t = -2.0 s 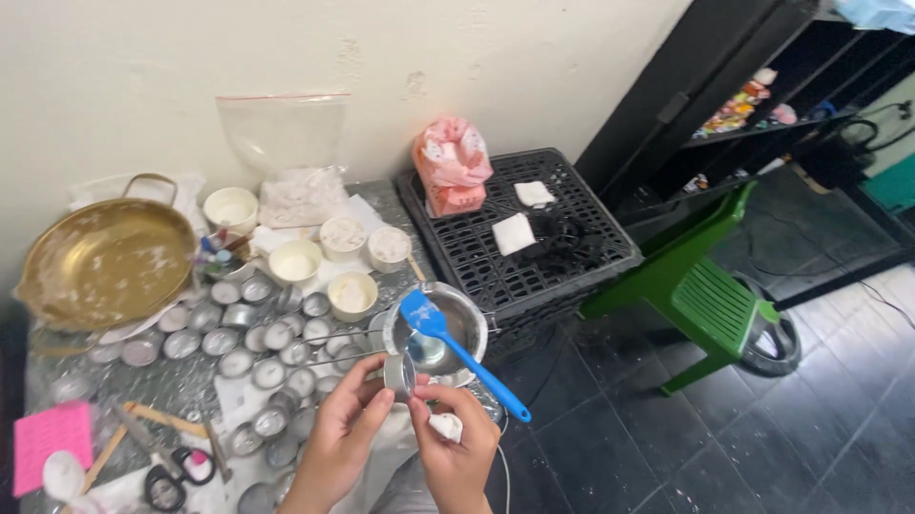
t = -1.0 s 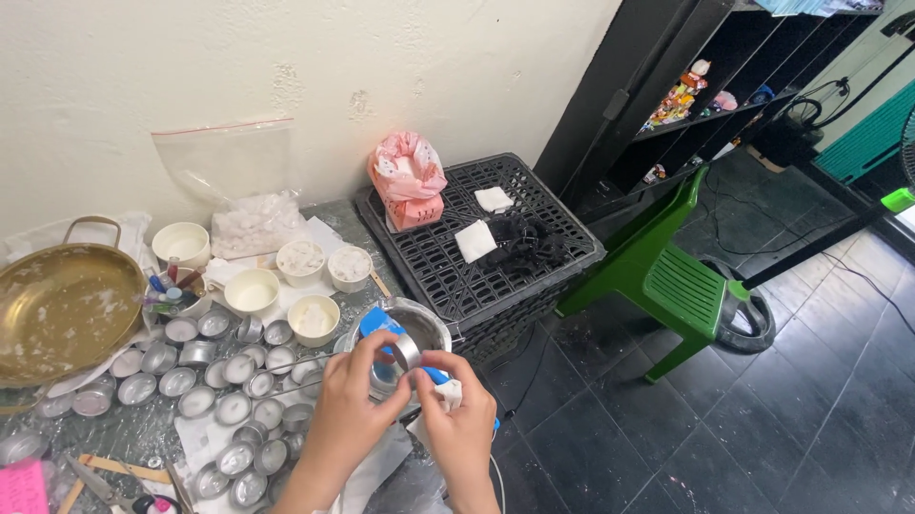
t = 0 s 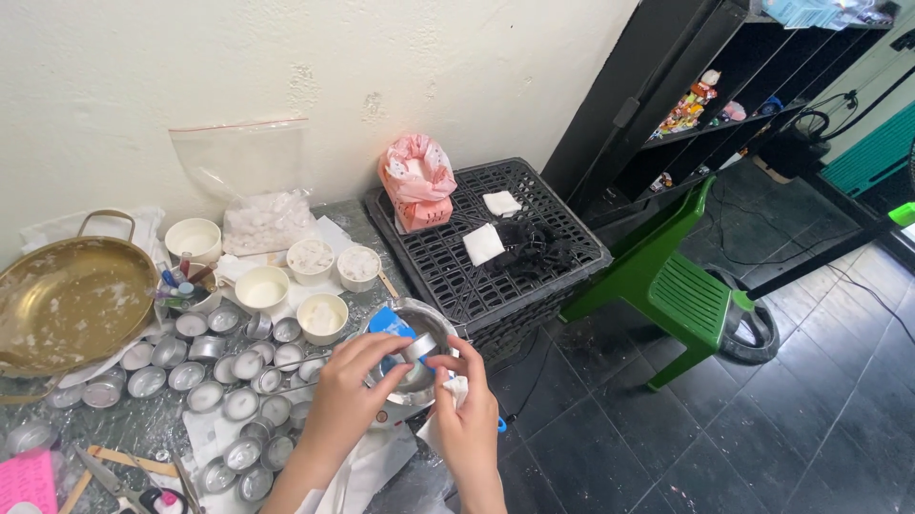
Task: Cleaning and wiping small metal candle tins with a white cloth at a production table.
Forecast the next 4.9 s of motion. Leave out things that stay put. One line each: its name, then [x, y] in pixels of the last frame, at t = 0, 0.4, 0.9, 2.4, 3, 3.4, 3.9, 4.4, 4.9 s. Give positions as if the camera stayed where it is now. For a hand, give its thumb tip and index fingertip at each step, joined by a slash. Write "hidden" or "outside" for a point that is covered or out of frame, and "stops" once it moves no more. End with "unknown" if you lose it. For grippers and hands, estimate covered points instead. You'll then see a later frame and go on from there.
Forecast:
white wiping cloth: [453, 393] [446, 391] [452, 397] [454, 408] [429, 445] [414, 455] [414, 453] [427, 465] [428, 465]
small metal candle tin: [419, 348] [419, 354] [410, 357] [400, 377] [365, 434] [362, 440] [365, 446] stops
left hand: [409, 370]/[407, 341] [408, 377]/[410, 356] [411, 382]/[396, 329] [408, 398]/[391, 355] [373, 456]/[350, 408] [367, 454]/[349, 416] [370, 466]/[351, 424] stops
right hand: [437, 372]/[449, 340] [418, 379]/[437, 340] [424, 382]/[439, 388] [444, 415]/[458, 389] [397, 433]/[398, 410] [381, 449]/[389, 437] [388, 458]/[393, 450] [386, 460]/[393, 447] [383, 464]/[395, 447]

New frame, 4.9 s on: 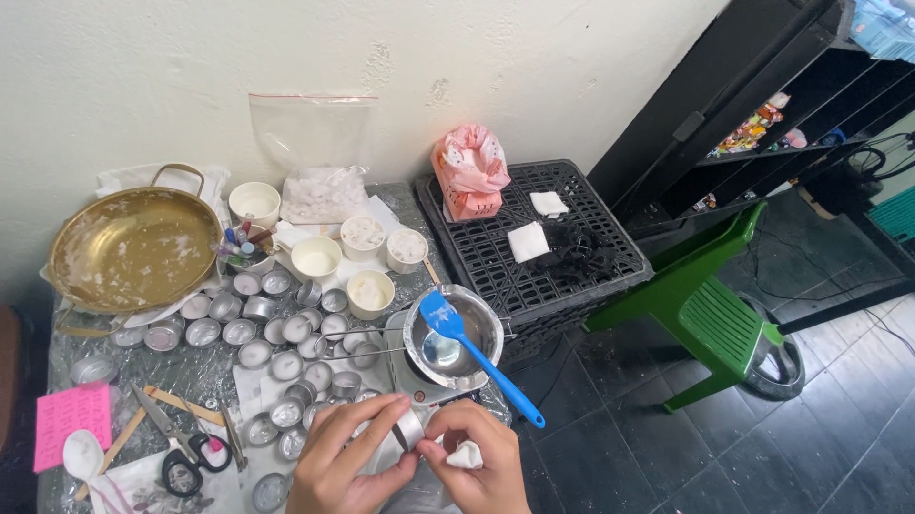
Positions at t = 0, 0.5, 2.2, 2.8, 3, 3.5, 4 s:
white wiping cloth: [463, 454] [489, 394] [426, 476] [408, 463] [400, 447] [367, 491] [367, 476]
small metal candle tin: [407, 430] [436, 360] [398, 460] [369, 483] [392, 484] [357, 497] [356, 484]
left hand: [408, 450]/[399, 401] [444, 383]/[438, 337] [387, 471]/[390, 455] [361, 504]/[349, 461] [375, 505]/[359, 453] [359, 487]/[343, 444] [364, 485]/[349, 459]
right hand: [419, 446]/[433, 431] [456, 377]/[475, 382] [425, 494]/[429, 477] [399, 477]/[388, 445] [411, 458]/[401, 418] [381, 494]/[368, 469] [370, 489]/[371, 455]

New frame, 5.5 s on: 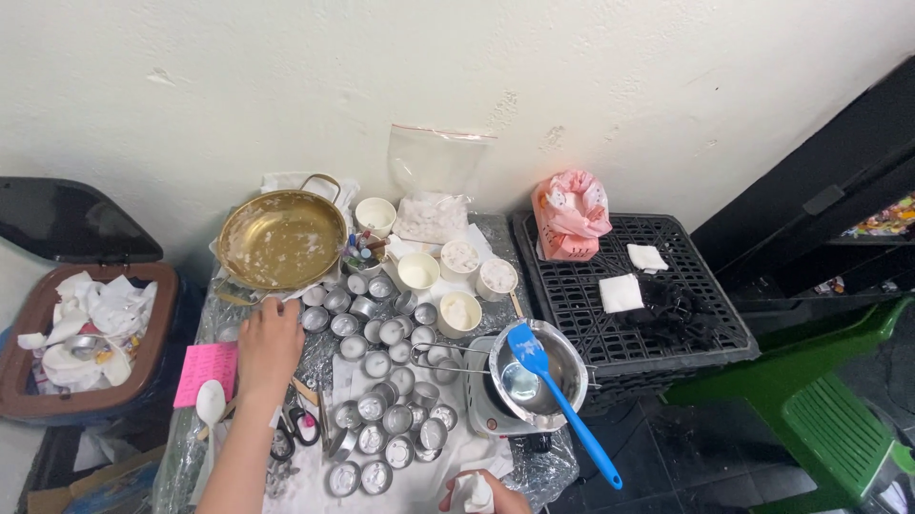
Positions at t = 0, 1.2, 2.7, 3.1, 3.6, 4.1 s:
white wiping cloth: [472, 494] [433, 482] [397, 485] [419, 501] [408, 491] [430, 497]
small metal candle tin: [283, 307] [414, 505] [394, 505] [413, 508] [399, 502] [409, 498]
left hand: [299, 330]/[290, 310] [397, 511]/[410, 490] [369, 507]/[386, 493] outside/[396, 495] [385, 507]/[390, 488] outside/[405, 481]
right hand: [465, 505]/[454, 486] [427, 494]/[427, 468] [420, 501]/[411, 471] [425, 502]/[432, 489] [431, 505]/[416, 485] [441, 501]/[437, 479]

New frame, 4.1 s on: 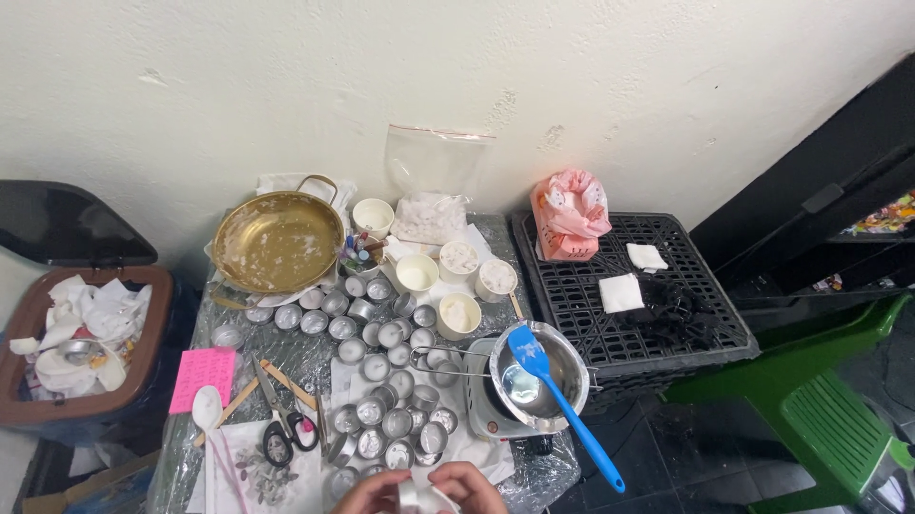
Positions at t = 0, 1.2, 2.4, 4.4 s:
white wiping cloth: [432, 495] [431, 497] [459, 481] hidden
left hand: outside/[405, 479] outside/[399, 487] outside [314, 348]/[310, 337]
right hand: [443, 499]/[438, 477] [434, 508]/[426, 486] [445, 493]/[455, 461] unknown

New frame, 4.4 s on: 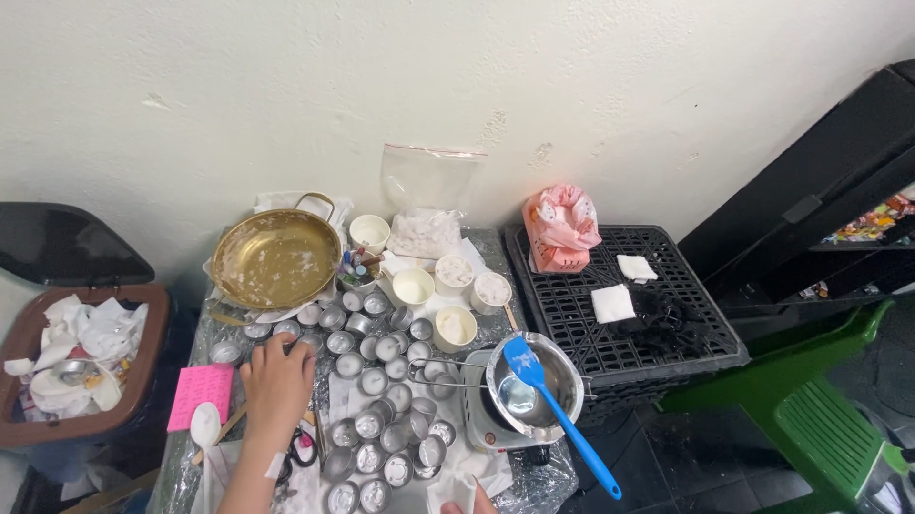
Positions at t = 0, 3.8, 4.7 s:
small metal candle tin: [309, 343] outside [402, 508]
left hand: [312, 365]/[307, 354] outside/[404, 507] outside/[399, 482]

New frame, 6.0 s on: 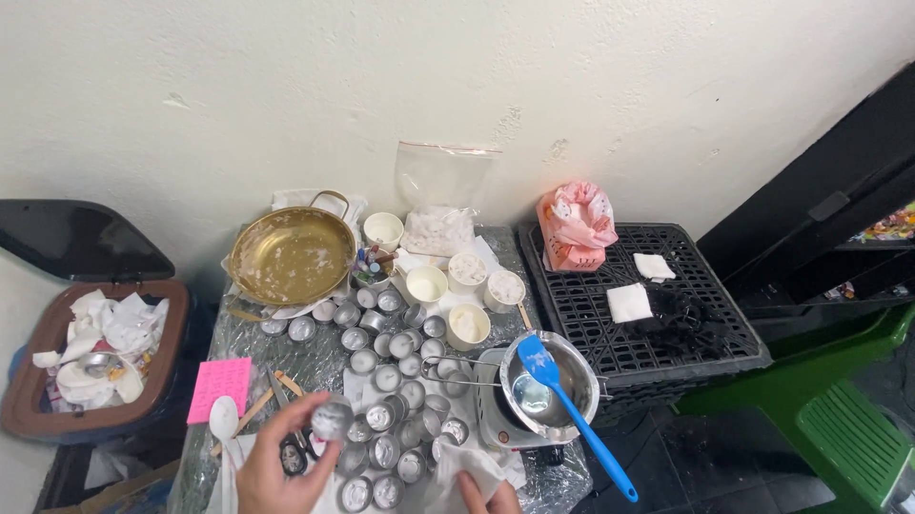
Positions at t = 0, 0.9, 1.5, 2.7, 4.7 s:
white wiping cloth: [463, 474] [454, 470] [456, 472] hidden outside
small metal candle tin: [330, 421] [407, 466] [409, 498] [399, 508] hidden
left hand: [338, 436]/[308, 395] [391, 488]/[384, 454] outside/[401, 464] [388, 509]/[384, 497] unknown
right hand: [462, 478]/[465, 456] [423, 477]/[429, 443] [449, 462]/[439, 446] outside outside/[434, 511]

